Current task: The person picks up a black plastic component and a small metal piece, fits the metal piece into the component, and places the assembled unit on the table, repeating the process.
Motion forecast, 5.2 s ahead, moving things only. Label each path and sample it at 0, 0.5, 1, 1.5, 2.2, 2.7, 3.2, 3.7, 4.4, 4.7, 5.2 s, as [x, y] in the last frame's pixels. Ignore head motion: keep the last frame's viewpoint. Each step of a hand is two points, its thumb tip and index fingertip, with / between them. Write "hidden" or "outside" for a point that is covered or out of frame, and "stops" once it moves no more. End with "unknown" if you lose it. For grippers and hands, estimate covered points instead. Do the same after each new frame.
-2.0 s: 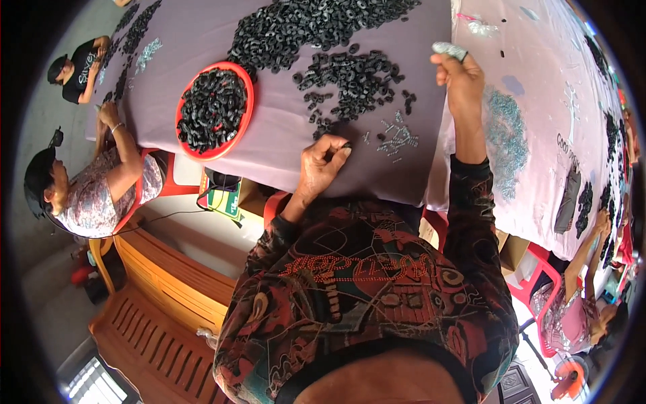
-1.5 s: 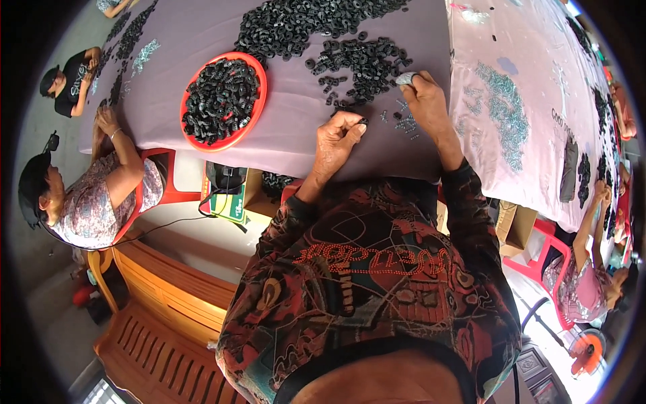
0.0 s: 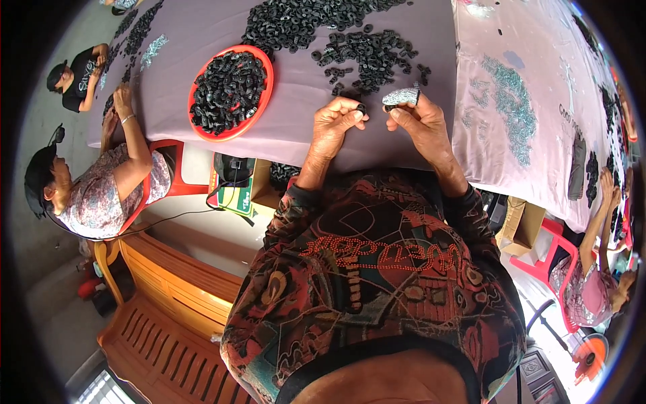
black plastic shell: [361, 109] [361, 108] [362, 108] [365, 111] [376, 118] [380, 121] [382, 124] stops
small black plastic insert: [389, 108] [393, 110] [392, 116] [383, 109] [393, 114] [394, 118] [390, 122] [389, 126] [389, 127] hidden hidden
left hand: [360, 113]/[360, 107] [359, 112]/[360, 107] [358, 111]/[360, 108] [359, 112]/[363, 109] [374, 122]/[375, 119] [377, 126]/[378, 119] [380, 128]/[380, 124] [382, 131]/[382, 127] [383, 131]/[380, 132] [383, 128]/[379, 129] [388, 124]/[382, 129]
right hand: [394, 111]/[388, 101] [399, 112]/[392, 105] [397, 114]/[394, 116] [386, 108]/[383, 108] [397, 116]/[398, 111] [399, 118]/[398, 113] [396, 122]/[392, 117] [396, 124]/[394, 127] [396, 129]/[405, 130] [394, 127]/[401, 125] [389, 136]/[399, 123]

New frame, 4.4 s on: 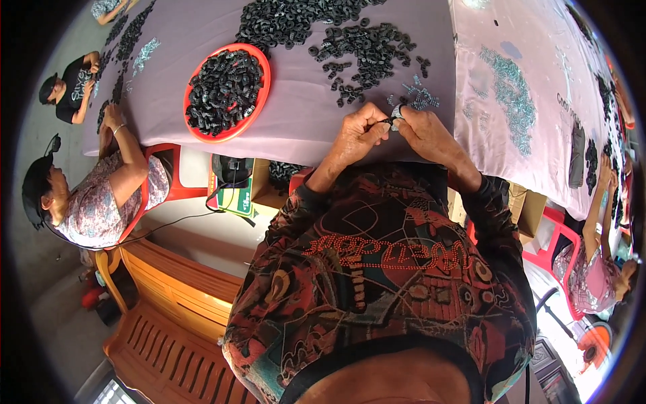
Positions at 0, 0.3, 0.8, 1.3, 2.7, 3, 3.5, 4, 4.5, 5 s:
left hand: [385, 125]/[382, 126] [384, 122]/[380, 123] [389, 118]/[383, 123] [383, 117]/[380, 121] [252, 118]/[248, 119] [231, 99]/[225, 92] [383, 73]/[395, 68] [414, 66]/[417, 64] [384, 65]/[386, 64] [376, 77]/[378, 62]
right hand: [398, 122]/[407, 123] [396, 120]/[402, 119] [391, 130]/[401, 116] [387, 125]/[394, 118] [398, 89]/[402, 86] [421, 110]/[426, 105] [426, 107]/[431, 110] stops

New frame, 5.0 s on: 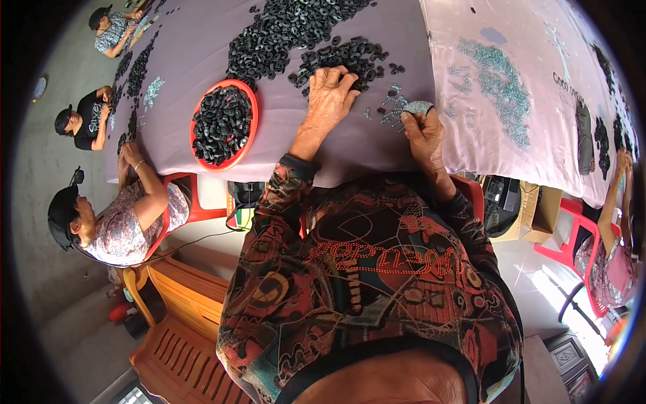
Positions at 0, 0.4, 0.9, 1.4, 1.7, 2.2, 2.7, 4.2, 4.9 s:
left hand: [356, 93]/[354, 78] [319, 84]/[318, 70] [363, 73]/[365, 71] [343, 77]/[347, 75] [352, 81]/[357, 75] [309, 87]/[310, 82] [311, 96]/[312, 90] [367, 135]/[363, 128] [373, 145]/[372, 136]
right hand: [405, 116]/[411, 117] [404, 116]/[410, 117] [403, 116]/[409, 118] [403, 116]/[408, 115] [404, 116]/[408, 116] [405, 116]/[409, 118] [404, 116]/[409, 115] [382, 127]/[381, 116] [385, 131]/[386, 121]

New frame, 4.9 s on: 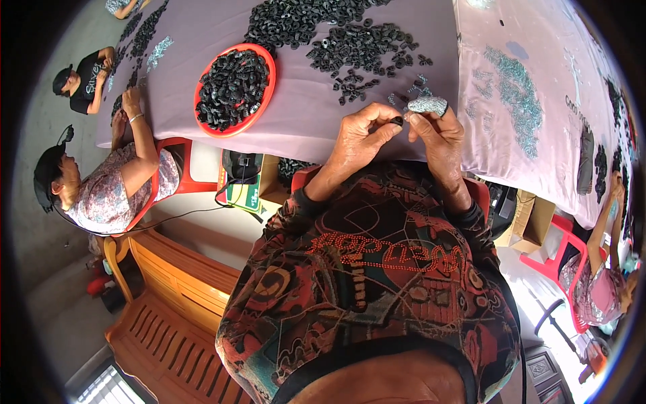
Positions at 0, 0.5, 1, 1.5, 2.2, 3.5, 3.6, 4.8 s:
black plastic shell: [397, 121] [395, 127] [384, 129] [376, 127] [391, 100] [396, 120] [396, 120] [396, 130]
small black plastic insert: hidden hidden hidden hidden [400, 104] [411, 118] [412, 118] [402, 128]
left hand: [396, 129]/[397, 119] [394, 133]/[394, 129] [384, 135]/[384, 129] [376, 132]/[376, 127] [393, 104]/[392, 98] [397, 128]/[396, 116] [397, 129]/[396, 117] [394, 136]/[393, 132]
right hand: [413, 116]/[415, 107] [405, 124]/[404, 117] [400, 127]/[398, 122] [382, 84]/[384, 80] [402, 107]/[402, 102] [416, 117]/[410, 106] [416, 118]/[411, 106] [408, 131]/[421, 134]

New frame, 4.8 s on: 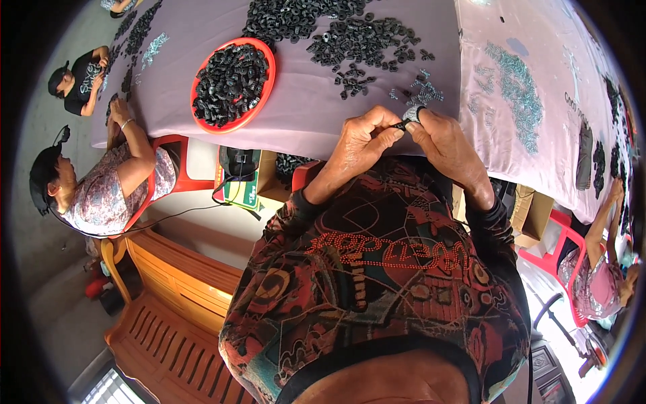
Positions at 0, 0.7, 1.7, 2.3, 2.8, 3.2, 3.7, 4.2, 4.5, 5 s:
black plastic shell: [400, 125] [393, 119] [389, 118] [387, 115] [383, 119] [356, 110] [330, 103] [277, 92] hidden hidden
left hand: [398, 131]/[397, 126] [394, 123]/[390, 121] [387, 122]/[387, 120] [389, 119]/[386, 120] [382, 123]/[379, 123] [355, 114]/[355, 114] [331, 107]/[327, 106] [280, 97]/[275, 98] [258, 90]/[253, 89] [272, 77]/[265, 71]
right hand: [412, 126]/[425, 128] [408, 124]/[413, 122] [393, 128]/[401, 126] [414, 111]/[425, 107] [417, 82]/[422, 79] [421, 83]/[427, 82] [413, 79]/[412, 76] [416, 67]/[420, 64] [426, 61]/[424, 63] [461, 89]/[459, 89]

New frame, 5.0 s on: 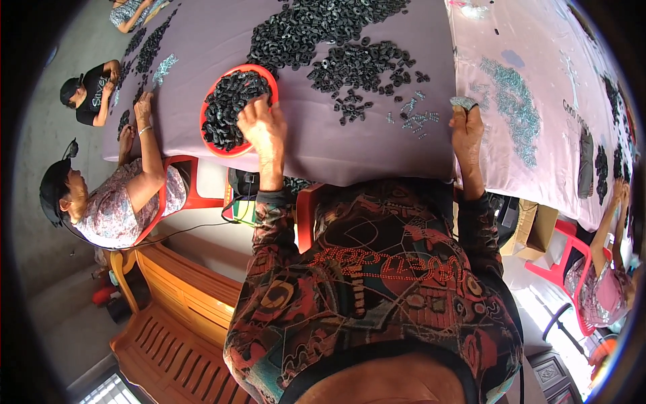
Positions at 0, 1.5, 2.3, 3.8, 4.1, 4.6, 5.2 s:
black plastic shell: hidden [376, 116] [391, 135] [376, 130] [378, 131] [379, 131] [396, 142]
small metal spring: hidden [405, 117] [396, 129] hidden hidden hidden hidden
left hand: [276, 104]/[268, 98] [377, 123]/[374, 112] [392, 141]/[389, 132] [376, 136]/[375, 130] [377, 136]/[376, 132] [378, 136]/[377, 131] [394, 146]/[395, 142]
right hand: [457, 108]/[455, 108] [414, 114]/[417, 103] [402, 131]/[402, 122] [401, 101]/[402, 99] [402, 94]/[404, 90] [403, 123]/[403, 126] [409, 137]/[408, 140]

